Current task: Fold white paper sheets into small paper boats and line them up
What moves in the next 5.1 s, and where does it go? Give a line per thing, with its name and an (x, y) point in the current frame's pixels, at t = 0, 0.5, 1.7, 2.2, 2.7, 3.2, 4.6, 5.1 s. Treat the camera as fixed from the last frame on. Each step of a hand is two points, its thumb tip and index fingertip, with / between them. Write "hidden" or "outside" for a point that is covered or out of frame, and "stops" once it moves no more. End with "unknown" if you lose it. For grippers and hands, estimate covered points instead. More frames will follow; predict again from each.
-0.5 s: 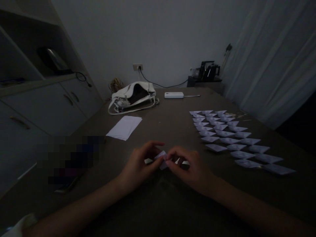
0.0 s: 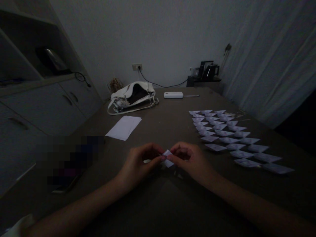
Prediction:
small folded white paper boat: (168, 159) (169, 160) (171, 159) (170, 163) (167, 161) (165, 161) (164, 165) (163, 169)
left hand: (165, 158)/(165, 155) (167, 159)/(164, 160) (168, 159)/(166, 164) (170, 162)/(167, 175) (172, 169)/(169, 176) (172, 169)/(170, 174) (166, 155)/(162, 176) (165, 156)/(160, 174)
right hand: (166, 156)/(169, 156) (168, 157)/(167, 154) (168, 157)/(171, 148) (167, 157)/(168, 149) (166, 156)/(174, 162) (165, 157)/(173, 163) (166, 160)/(174, 168) (166, 165)/(175, 171)

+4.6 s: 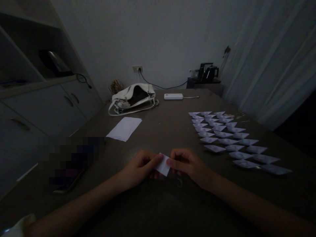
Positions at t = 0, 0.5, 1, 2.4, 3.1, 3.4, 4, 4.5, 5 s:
small folded white paper boat: (163, 165) (163, 170) (165, 162) (163, 162) (166, 158) (168, 160) stops
left hand: (165, 155)/(162, 176) (165, 156)/(160, 175) (164, 155)/(161, 172) (163, 152)/(162, 154) (165, 158)/(161, 160) (166, 160)/(167, 147) (168, 163)/(168, 153) (168, 157)/(169, 153) (169, 159)/(164, 168)
right hand: (165, 161)/(174, 168) (165, 165)/(174, 171) (167, 158)/(175, 165) (170, 166)/(165, 159) (171, 159)/(171, 158) (170, 157)/(172, 159) (168, 159)/(170, 157) (169, 155)/(171, 153) (168, 156)/(169, 147)

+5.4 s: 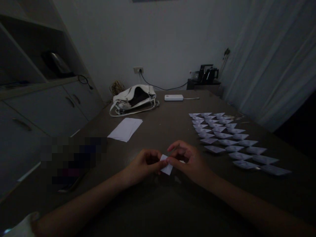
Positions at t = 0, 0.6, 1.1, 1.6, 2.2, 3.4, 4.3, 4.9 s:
small folded white paper boat: (166, 165) (164, 162) (168, 157) (168, 158) (165, 156) (166, 156) (168, 157) (164, 157)
left hand: (169, 164)/(165, 166) (167, 161)/(161, 162) (167, 157)/(164, 166) (166, 163)/(172, 148) (166, 164)/(170, 148) (166, 159)/(172, 157) (166, 157)/(167, 169) (165, 157)/(161, 169)
right hand: (167, 159)/(168, 151) (170, 156)/(169, 147) (172, 155)/(171, 146) (171, 154)/(170, 152) (169, 158)/(168, 147) (168, 157)/(166, 153) (169, 151)/(169, 157) (165, 161)/(164, 164)

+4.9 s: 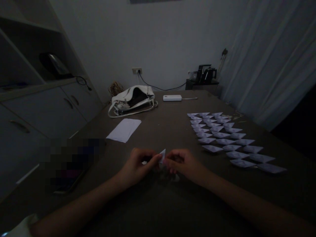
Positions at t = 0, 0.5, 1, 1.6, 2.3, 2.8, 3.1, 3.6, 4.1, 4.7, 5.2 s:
small folded white paper boat: (162, 157) (162, 162) (161, 166) (163, 159) (162, 162) (162, 157) (165, 160) (161, 155) (162, 153) (164, 154) (163, 150)
left hand: (163, 157)/(159, 169) (162, 159)/(158, 166) (165, 162)/(158, 171) (164, 157)/(166, 153) (163, 166)/(164, 161) (166, 160)/(164, 154) (166, 159)/(162, 158) (163, 156)/(161, 150) (162, 154)/(162, 149) (164, 157)/(161, 156) (167, 150)/(164, 151)
right hand: (162, 161)/(162, 164) (162, 167)/(167, 170) (161, 172)/(164, 177) (165, 159)/(167, 161) (163, 167)/(165, 161) (165, 158)/(166, 154) (168, 159)/(167, 157) (161, 160)/(163, 151) (160, 155)/(164, 155) (163, 155)/(167, 156) (162, 154)/(167, 154)

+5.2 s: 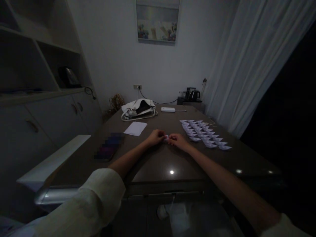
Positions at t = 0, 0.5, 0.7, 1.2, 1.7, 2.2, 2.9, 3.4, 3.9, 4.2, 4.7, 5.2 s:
small folded white paper boat: (166, 138) (163, 131) (164, 130) (163, 133) (162, 131) (164, 134) (163, 135) (164, 134) (163, 132) (164, 131) stops
left hand: (169, 137)/(166, 139) (165, 131)/(163, 135) (164, 131)/(162, 135) (163, 133)/(160, 138) (163, 133)/(162, 135) (163, 133)/(162, 133) (163, 134)/(162, 134) (162, 133)/(162, 133) (162, 130)/(160, 131) (160, 130)/(159, 131) (162, 132)/(162, 132) (165, 131)/(161, 132)
right hand: (166, 139)/(168, 141) (163, 133)/(165, 137) (164, 132)/(166, 136) (163, 136)/(165, 137) (164, 134)/(163, 133) (164, 133)/(163, 134) (164, 133)/(163, 134) (164, 132)/(164, 133) (166, 130)/(166, 131) (166, 129)/(167, 130) stops

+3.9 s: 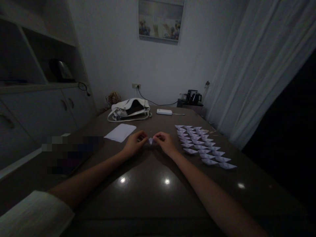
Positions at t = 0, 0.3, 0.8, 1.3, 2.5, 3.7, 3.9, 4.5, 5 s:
left hand: (148, 138)/(147, 139) (147, 138)/(146, 139) (149, 140)/(150, 139) (151, 140)/(147, 140) (153, 140)/(150, 145) stops

